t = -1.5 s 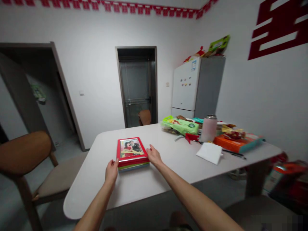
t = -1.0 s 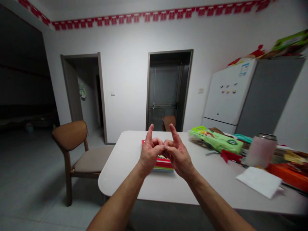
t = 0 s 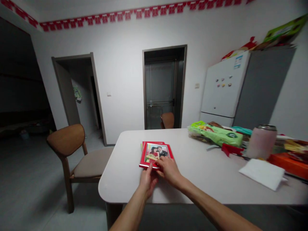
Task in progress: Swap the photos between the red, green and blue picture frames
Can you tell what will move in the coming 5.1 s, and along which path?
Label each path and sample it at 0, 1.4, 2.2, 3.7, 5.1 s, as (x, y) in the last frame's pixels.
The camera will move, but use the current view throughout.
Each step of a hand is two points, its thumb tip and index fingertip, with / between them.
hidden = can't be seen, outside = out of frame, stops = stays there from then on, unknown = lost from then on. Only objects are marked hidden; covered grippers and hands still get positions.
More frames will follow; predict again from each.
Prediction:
red picture frame: (157, 155) (170, 195) (166, 194) (167, 195) (172, 191)
brown backing board: hidden (169, 194) (164, 194) (164, 195) (123, 197)
photo of couple with red dress: (157, 153) hidden hidden hidden (168, 190)
left hand: (153, 162)/(156, 166) (188, 230)/(184, 205) (151, 199)/(147, 182) (152, 195)/(147, 182) (195, 225)/(182, 186)
right hand: (159, 171)/(155, 165) (182, 188)/(175, 182) (153, 183)/(151, 185) (170, 193)/(164, 183) (180, 178)/(180, 166)

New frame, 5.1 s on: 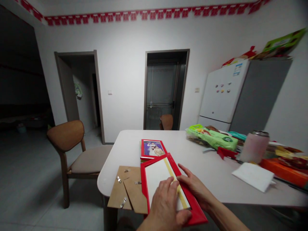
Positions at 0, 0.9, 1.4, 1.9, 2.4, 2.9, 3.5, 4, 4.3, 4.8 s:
red picture frame: (168, 186) (169, 191) (169, 192) (170, 191) (170, 191) (170, 191) (168, 191) stops
photo of couple with red dress: (165, 185) (145, 187) (146, 187) (142, 169) (174, 191) (169, 188) (166, 189) stops
left hand: (189, 217)/(179, 182) (132, 195)/(130, 181) (144, 212)/(148, 189) (137, 177)/(139, 166) (163, 217)/(158, 189) outside/(167, 205) outside/(170, 212) (163, 230)/(172, 218) outside/(167, 215) outside/(169, 216)
right hand: (177, 175)/(178, 164) (182, 180)/(179, 177) (178, 181)/(176, 176) (154, 179)/(150, 178) (179, 180)/(171, 172) (176, 176)/(173, 176) (177, 181)/(175, 178) (173, 177)/(170, 174) (177, 179)/(175, 179) (173, 175)/(171, 174)

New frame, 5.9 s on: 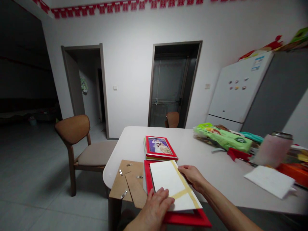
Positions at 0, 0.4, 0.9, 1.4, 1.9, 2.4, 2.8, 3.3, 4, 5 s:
brown backing board: (129, 182) (129, 182) (129, 182) (129, 182) (129, 179) (164, 187) (168, 186) stops
photo of couple with red dress: (172, 184) (169, 186) (165, 186) (167, 186) (170, 187) hidden hidden hidden hidden hidden
left hand: (160, 230)/(173, 201) (164, 230)/(174, 204) (163, 211)/(169, 205) (162, 221)/(168, 210) (113, 192)/(120, 177) (155, 208)/(158, 191) (168, 218)/(164, 197) (168, 229)/(165, 206) (168, 228)/(164, 201) (167, 226)/(164, 199)
right hand: (176, 168)/(175, 170) (175, 171)/(174, 174) (173, 194)/(170, 181) (174, 202)/(170, 191) (128, 199)/(129, 181) (180, 209)/(169, 187) (179, 200)/(174, 191) (180, 182)/(177, 181) (182, 196)/(174, 193) (176, 210)/(164, 192)

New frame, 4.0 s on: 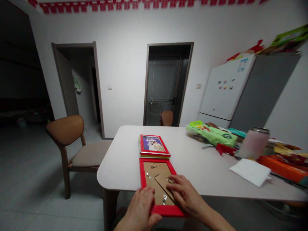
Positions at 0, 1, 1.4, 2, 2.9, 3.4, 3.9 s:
red picture frame: (162, 184) (162, 184) (160, 184) (162, 186) (176, 181) (201, 167) (207, 168)
brown backing board: (161, 184) (160, 182) (159, 183) (161, 185) (175, 180) hidden hidden
left hand: (159, 221)/(157, 196) (159, 219)/(156, 194) (159, 220)/(156, 195) (159, 224)/(157, 197) (178, 217)/(178, 191) (196, 176)/(183, 154) (198, 186)/(200, 174)
right hand: (173, 190)/(166, 188) (167, 204)/(157, 187) (152, 183)/(146, 182) (152, 164)/(153, 167) (186, 180)/(180, 181) (207, 169)/(201, 164) unknown

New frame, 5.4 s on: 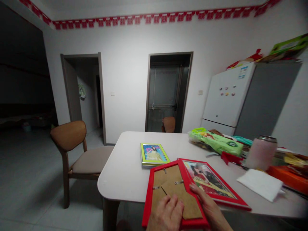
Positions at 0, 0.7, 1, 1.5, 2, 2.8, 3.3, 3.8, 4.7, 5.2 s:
red picture frame: (173, 194) (168, 196) (168, 196) (166, 198) (166, 197) (166, 197) (166, 199) (166, 195) (168, 192) (171, 193)
brown backing board: (173, 192) (167, 194) (166, 194) (164, 195) (164, 195) (164, 195) (160, 190) (125, 185) stops
purple wedding photo: (155, 151) (155, 151) (155, 151) (155, 151) (155, 151) (155, 151) (155, 151) (155, 151) (163, 185) (143, 187)
left hand: (182, 228)/(183, 202) (161, 209)/(159, 189) (152, 199)/(148, 179) (151, 197)/(147, 179) (151, 198)/(147, 179) (151, 197)/(147, 179) (148, 186)/(146, 173) (117, 175)/(117, 169) (181, 194)/(167, 172) (132, 179)/(131, 165)
right hand: (189, 185)/(178, 181) (180, 192)/(175, 188) (175, 186)/(172, 186) (151, 184)/(150, 189) (158, 175)/(156, 173) (167, 204)/(162, 191) (165, 191)/(159, 181) (170, 185)/(168, 178) (175, 175)/(177, 165) (181, 181)/(180, 174)

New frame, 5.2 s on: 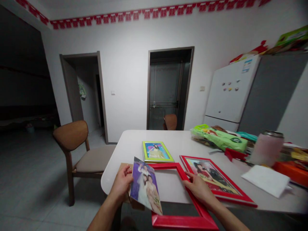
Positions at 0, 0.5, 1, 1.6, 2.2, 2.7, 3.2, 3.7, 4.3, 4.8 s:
brown backing board: (128, 184) (128, 184) (128, 184) (128, 184) (128, 184) (128, 184) (127, 181) (163, 191) (172, 191) (174, 191)
purple wedding photo: (146, 185) (147, 189) (148, 189) (160, 180) (172, 189) (171, 192) (170, 191) (170, 191) hidden hidden
left hand: (135, 178)/(133, 164) (131, 187)/(131, 173) (144, 219)/(148, 191) (155, 179)/(155, 171) outside/(162, 196) outside/(161, 197) (117, 199)/(120, 182) (164, 222)/(159, 193) (171, 222)/(168, 203) outside/(162, 196)
right hand: (185, 179)/(183, 171) (183, 181)/(181, 177) (159, 185)/(155, 177) (169, 176)/(166, 169) (177, 175)/(172, 170) (174, 177)/(175, 174) (131, 199)/(131, 184) (185, 210)/(174, 194) (188, 208)/(180, 196) (184, 187)/(182, 191)

